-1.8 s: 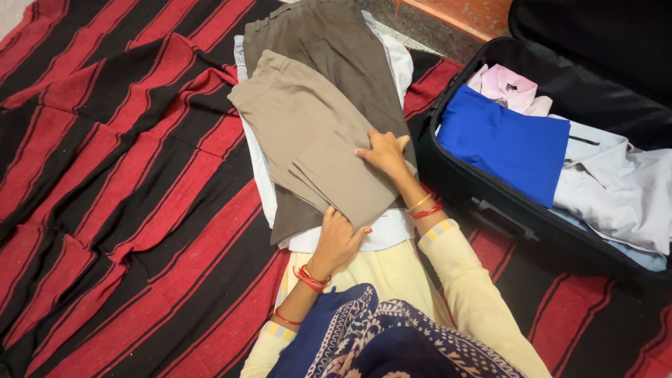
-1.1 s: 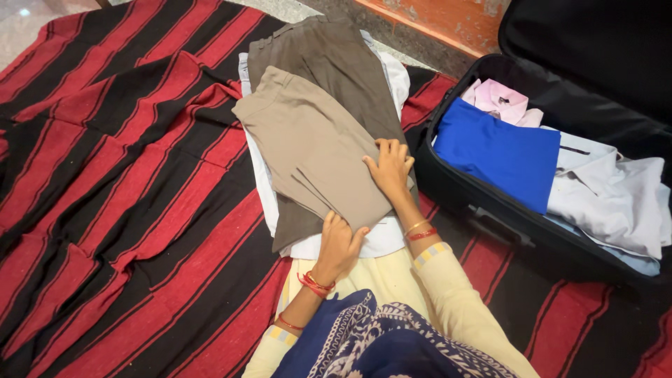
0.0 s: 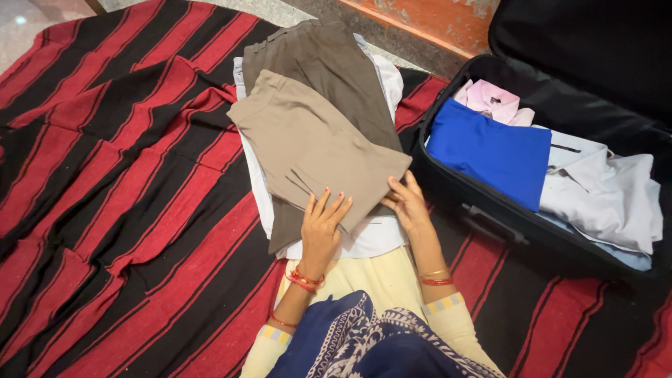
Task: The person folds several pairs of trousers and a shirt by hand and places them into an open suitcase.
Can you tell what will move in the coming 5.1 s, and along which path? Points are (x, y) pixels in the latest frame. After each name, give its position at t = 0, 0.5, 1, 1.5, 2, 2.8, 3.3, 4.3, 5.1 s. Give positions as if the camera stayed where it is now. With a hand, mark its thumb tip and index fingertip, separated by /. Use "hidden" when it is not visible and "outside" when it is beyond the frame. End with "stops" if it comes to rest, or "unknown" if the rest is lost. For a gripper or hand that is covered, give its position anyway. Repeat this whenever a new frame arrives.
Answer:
beige trousers: (317, 152) (350, 165) (353, 193) (358, 192) (379, 207) (339, 177) stops
left hand: (333, 225)/(350, 199) (384, 233)/(407, 205) (409, 266)/(414, 225) (382, 203)/(380, 174) (413, 228)/(413, 199) (352, 240)/(357, 223) (350, 232)/(357, 227) (348, 232)/(354, 229) (374, 259)/(375, 245)
right hand: (393, 182)/(394, 168) (426, 196)/(433, 172) (426, 242)/(430, 224) (423, 241)/(433, 220) (459, 255)/(469, 232) (372, 179)/(379, 150) (344, 172)/(352, 155) (365, 164)/(373, 151) (348, 182)/(345, 159)

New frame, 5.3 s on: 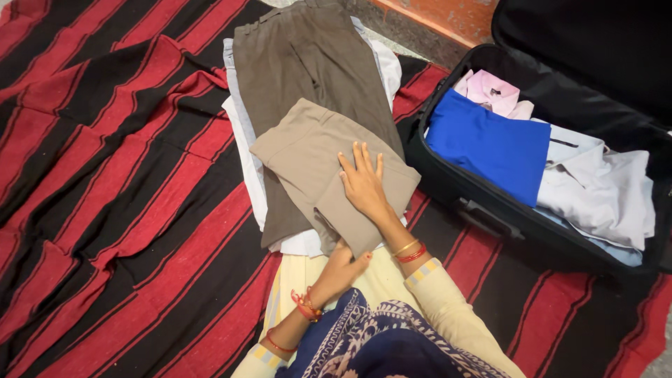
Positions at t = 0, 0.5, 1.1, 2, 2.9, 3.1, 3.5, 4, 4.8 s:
left hand: (369, 255)/(367, 243) (366, 219)/(364, 208) (368, 216)/(351, 183) (370, 215)/(352, 183) (362, 184)/(356, 151) stops
right hand: (342, 174)/(341, 154) (343, 173)/(342, 155) (350, 172)/(352, 151) (352, 172)/(354, 152) (364, 184)/(366, 162) (367, 191)/(374, 167) (390, 197)/(415, 177) (396, 206)/(398, 190) (375, 221)/(394, 193)

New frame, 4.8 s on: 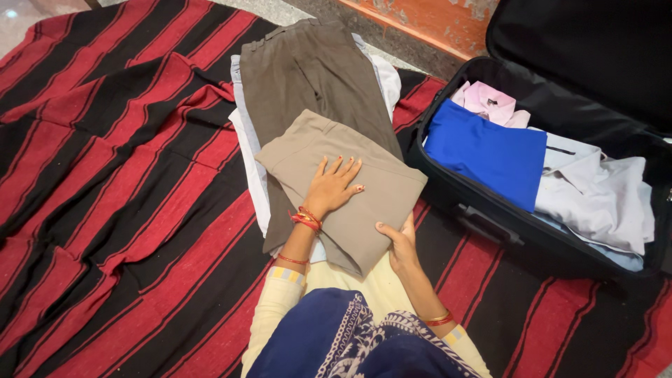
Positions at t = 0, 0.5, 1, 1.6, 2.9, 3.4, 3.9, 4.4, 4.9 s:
beige trousers: (343, 189) (343, 189) (343, 189) (350, 193) (364, 200) (341, 179) stops
right hand: (377, 226)/(395, 199) (378, 227)/(396, 198) (378, 227)/(398, 198) (387, 229)/(406, 200) (391, 211)/(414, 185) (314, 186)/(321, 157) (324, 184)/(325, 159) (338, 146)/(341, 126) (344, 147)/(355, 126)

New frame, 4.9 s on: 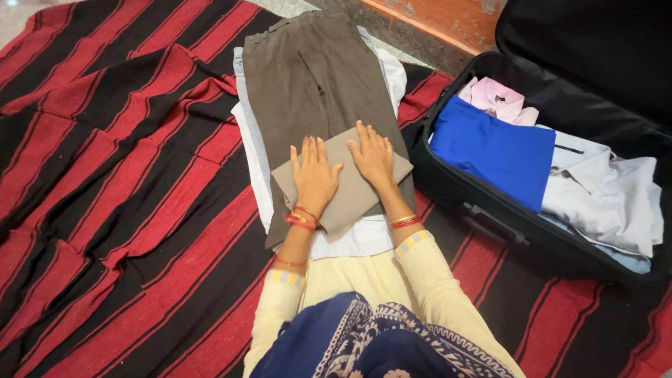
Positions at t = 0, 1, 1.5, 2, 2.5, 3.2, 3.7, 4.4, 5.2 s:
left hand: (343, 164)/(320, 134) (337, 160)/(311, 154) (329, 169)/(308, 167) (341, 157)/(326, 138) (340, 194)/(354, 178) (342, 213)/(359, 191) (340, 214)/(359, 188) (340, 211)/(361, 185) (337, 211)/(355, 184)
right hand: (350, 143)/(361, 121) (368, 172)/(385, 148) (356, 206)/(365, 182) (363, 197)/(375, 177) (370, 199)/(380, 192) (364, 178)/(361, 164) (363, 175)/(365, 181) (357, 159)/(376, 135) (361, 192)/(360, 172)

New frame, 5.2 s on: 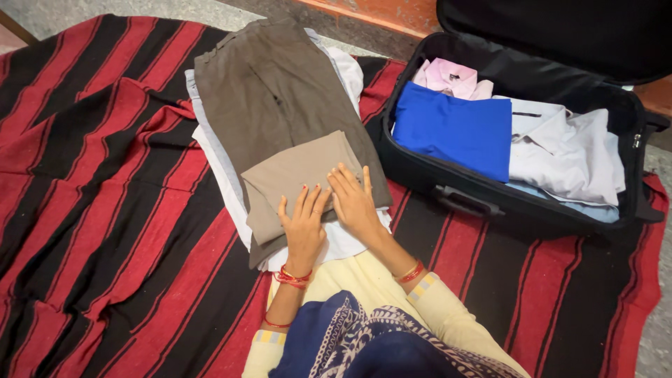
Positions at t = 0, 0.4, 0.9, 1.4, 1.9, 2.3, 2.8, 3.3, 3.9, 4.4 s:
beige trousers: (302, 184) (305, 185) (314, 175) (345, 194) (434, 250) (541, 140) (489, 68) (486, 70) (482, 71) (479, 74)
left hand: (314, 219)/(326, 189) (315, 217)/(323, 189) (315, 212)/(311, 186) (324, 232)/(336, 202) (397, 269)/(428, 237) (456, 148)/(498, 131) (433, 101)/(449, 81) (431, 111)/(451, 85) (443, 147)/(447, 93) (443, 149)/(449, 91)
right hand: (335, 196)/(330, 176) (322, 217)/(326, 184) (335, 199)/(318, 171) (361, 224)/(348, 194) (458, 266)/(446, 246) (539, 177)/(536, 141) (486, 108)/(486, 82) (478, 112)/(479, 87) (447, 107)/(464, 79) (489, 93)/(505, 89)

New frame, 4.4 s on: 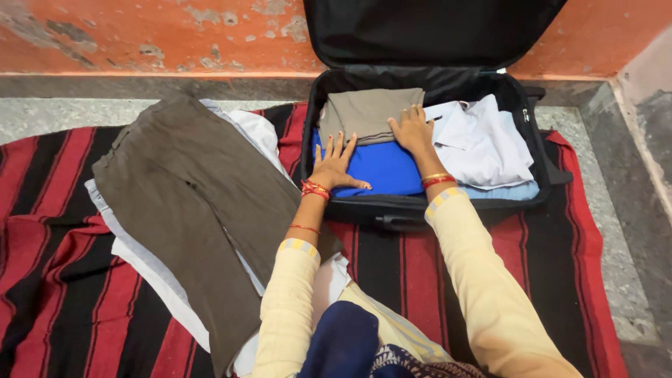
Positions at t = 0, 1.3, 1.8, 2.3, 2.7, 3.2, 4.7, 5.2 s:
right hand: (391, 122)/(404, 112) (394, 117)/(400, 103) (464, 129)/(471, 116) (460, 133)/(471, 120) (460, 135)/(471, 122) (434, 141)/(444, 113) (439, 178)/(456, 142) (439, 173)/(456, 141)

